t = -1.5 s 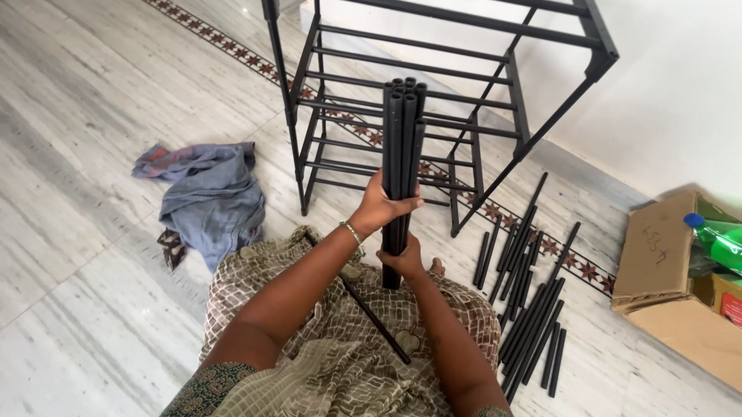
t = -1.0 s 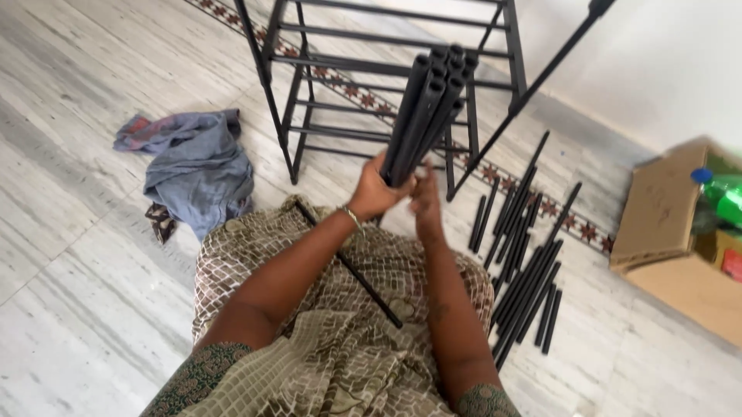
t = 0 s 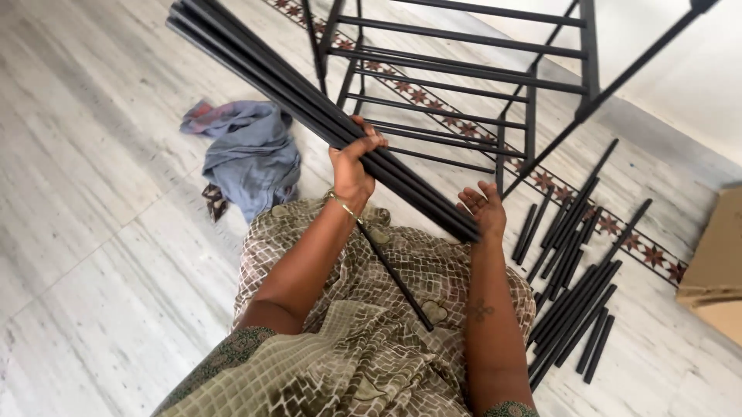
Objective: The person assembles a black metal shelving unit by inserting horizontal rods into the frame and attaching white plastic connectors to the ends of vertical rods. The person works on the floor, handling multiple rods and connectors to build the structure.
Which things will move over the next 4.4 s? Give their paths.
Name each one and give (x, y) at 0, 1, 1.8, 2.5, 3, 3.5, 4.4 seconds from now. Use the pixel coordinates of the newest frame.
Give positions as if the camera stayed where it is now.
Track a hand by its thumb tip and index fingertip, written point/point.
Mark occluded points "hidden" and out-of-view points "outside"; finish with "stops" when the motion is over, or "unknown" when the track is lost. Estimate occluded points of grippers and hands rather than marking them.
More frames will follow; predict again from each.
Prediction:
bundle of long black rods: (330, 125) (273, 212) (282, 204) (292, 204) (291, 205) (291, 197) (362, 212)
handful of long black rods: (574, 315) (574, 315) (577, 286) (567, 296) (605, 238) (625, 249) hidden
left hand: (372, 140)/(357, 121) (265, 196)/(262, 192) (274, 188)/(271, 182) (284, 188)/(281, 180) (290, 192)/(285, 185) (298, 193)/(295, 180) (366, 219)/(385, 196)
right hand: (493, 185)/(482, 183) (525, 291)/(524, 293) (556, 314)/(554, 310) (494, 395)/(507, 400) (541, 306)/(553, 318) (545, 322)/(564, 317) (439, 338)/(444, 294)

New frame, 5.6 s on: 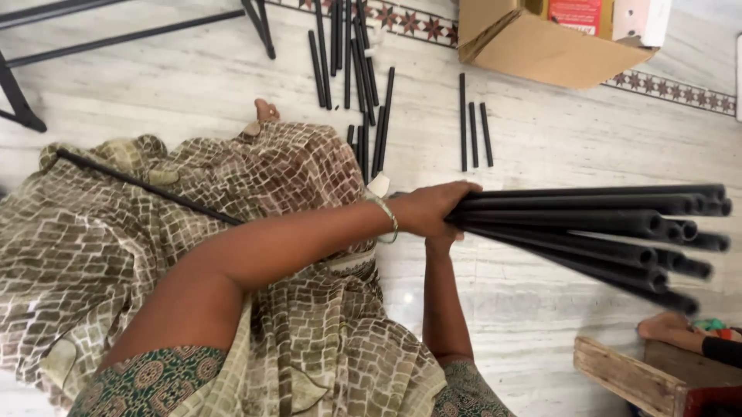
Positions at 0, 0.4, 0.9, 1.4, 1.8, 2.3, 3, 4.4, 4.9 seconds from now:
bundle of long black rods: (522, 220) (467, 182) (423, 85) (556, 104) (612, 38) (616, 66) (395, 114) (377, 124) (377, 115)
left hand: (457, 238)/(479, 189) (438, 218)/(445, 179) (447, 146)/(429, 119) (410, 156)/(389, 94) (402, 160)/(392, 104) (400, 156)/(392, 106) (427, 167)/(418, 136) (402, 153)/(394, 132) (399, 149)/(393, 128)
right hand: (446, 207)/(450, 191) (388, 190)/(423, 172) (376, 200)/(412, 161) (481, 137)/(486, 125) (565, 22)/(562, 25) (555, 76)/(556, 78) (380, 223)/(408, 185) (478, 156)/(489, 152) (496, 153)/(500, 138)

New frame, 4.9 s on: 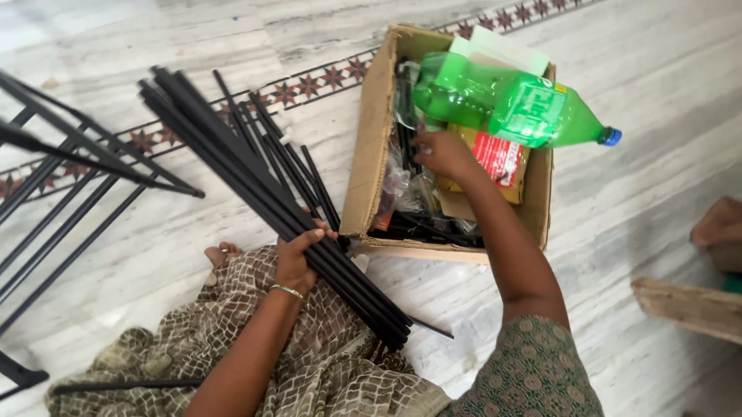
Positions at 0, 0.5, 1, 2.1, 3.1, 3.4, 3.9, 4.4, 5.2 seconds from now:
bundle of long black rods: (282, 214) (272, 203) (274, 211) (273, 210) (241, 223) (236, 211) (247, 202) (237, 202) (246, 198)
clear plastic bag of colorful items: (397, 185) (414, 181) (456, 129) stops
few short black rods: (431, 229) (431, 229) (411, 227) (429, 223) (379, 253) (351, 215) (351, 215) (351, 215) hidden
handful of short black rods: (405, 122) (405, 122) (405, 122) (405, 122) (405, 122) (405, 122) (405, 122) (401, 119) (383, 255)
left hand: (319, 232)/(307, 210) (318, 230)/(306, 208) (319, 234)/(307, 213) (320, 239)/(308, 218) (305, 267)/(289, 237) (304, 253)/(287, 227) (311, 240)/(294, 216) (303, 241)/(286, 215) (311, 241)/(296, 215)
right hand: (416, 160)/(412, 143) (424, 169)/(427, 161) (422, 229)/(406, 213) (433, 232)/(392, 186) (412, 253)/(402, 228) (378, 197)/(368, 188) (379, 185)/(376, 176) (391, 135)/(409, 96) (434, 205)/(438, 166)

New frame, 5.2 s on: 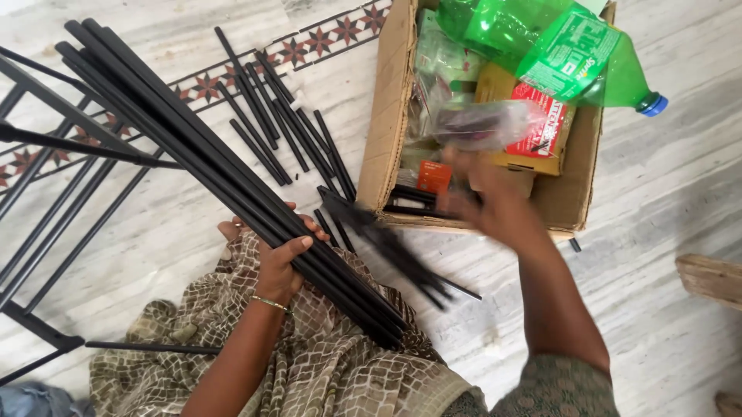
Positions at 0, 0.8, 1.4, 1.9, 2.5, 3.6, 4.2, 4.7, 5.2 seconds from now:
bundle of long black rods: (238, 191) (238, 188) (241, 195) (249, 203) (253, 203) (255, 191) (227, 223) (245, 257) (373, 379)
handful of short black rods: (388, 249) (353, 232) (353, 232) (353, 232) (353, 232) (353, 232) (353, 232) (353, 232) hidden
short black rod: hidden (448, 70) (413, 275) (484, 212) (484, 212) (484, 212) (484, 212) hidden hidden
bunch of short black rods: (415, 203) (415, 203) (415, 203) (419, 210) (432, 199) (501, 185) (379, 249) hidden hidden
left hand: (309, 238)/(295, 206) (308, 239)/(291, 205) (313, 248)/(297, 212) (320, 243)/(302, 211) (318, 239)/(302, 208) (320, 242)/(308, 206) (308, 249)/(296, 211) (318, 256)/(303, 221) (450, 339)/(423, 206)
right hand: (446, 202)/(454, 159) (459, 62)/(463, 58) (494, 193)/(482, 176) (436, 226)/(429, 211) (457, 218)/(437, 204) (531, 238)/(519, 204) (528, 256)/(555, 252) (435, 284)/(440, 262) (428, 287)/(471, 213)

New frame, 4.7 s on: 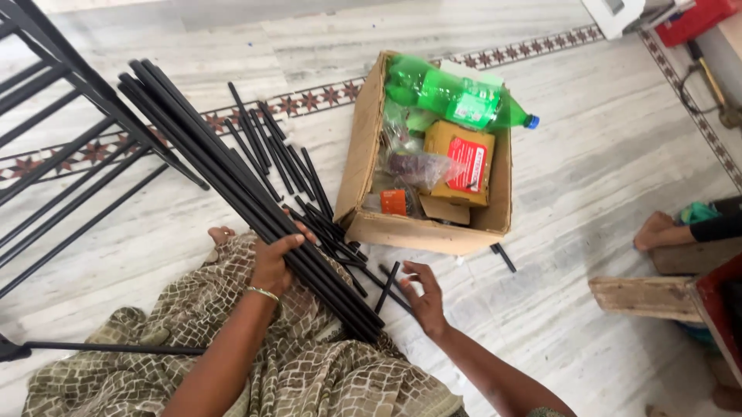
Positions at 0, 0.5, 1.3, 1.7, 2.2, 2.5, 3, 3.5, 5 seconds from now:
bundle of long black rods: (253, 203) (413, 140) (390, 74) (354, 9) stops
open cardboard box: (429, 156) (429, 156) (429, 156) (421, 146) (394, 79) (382, 46) (396, 56) stops
pair of black rods: hidden hidden hidden (355, 42) (355, 42) (355, 42) (359, 9) outside (380, 157)
left hand: (301, 239)/(288, 212) (425, 263)/(400, 175) (312, 255)/(310, 230) (314, 269)/(318, 257) (309, 284)/(313, 274) (304, 280)/(309, 272) (306, 275)/(310, 270) (307, 281)/(312, 272) (303, 288)/(302, 279)
right hand: (401, 281)/(405, 262) (400, 262)/(434, 194) (373, 157)/(399, 135) (418, 233)/(444, 205) (357, 129)/(378, 107) (310, 79)/(332, 36) (377, 71)/(387, 61) (391, 33)/(409, 28) (307, 234)/(296, 210)

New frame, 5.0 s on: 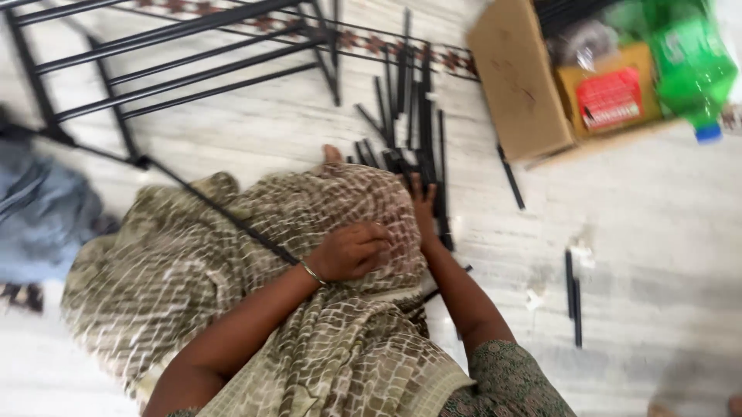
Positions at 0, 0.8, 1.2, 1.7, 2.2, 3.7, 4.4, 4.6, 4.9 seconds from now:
single long black rod: (226, 214) (220, 237) (248, 227) (232, 211) (271, 176) (235, 178) (249, 143) (244, 142) (254, 158)
black metal shelf frame: (185, 52) (185, 52) (185, 52) (185, 52) (185, 52) (277, 31) (286, 16) (291, 13) (300, 28)
left hand: (383, 256)/(387, 246) (267, 268)/(270, 254) (291, 278)/(306, 272) (307, 227)/(335, 219) (221, 194)/(224, 185) (171, 172)/(145, 170) (174, 176)/(165, 169) (176, 178)/(156, 167) (160, 181)/(162, 178)
right hand: (389, 210)/(391, 183) (408, 230)/(402, 216) (451, 212)/(457, 201) (346, 242)/(338, 215) (332, 173)/(321, 156) (260, 171)/(260, 155) (166, 135)/(161, 130) (177, 133)/(171, 131) (173, 141)/(169, 137)

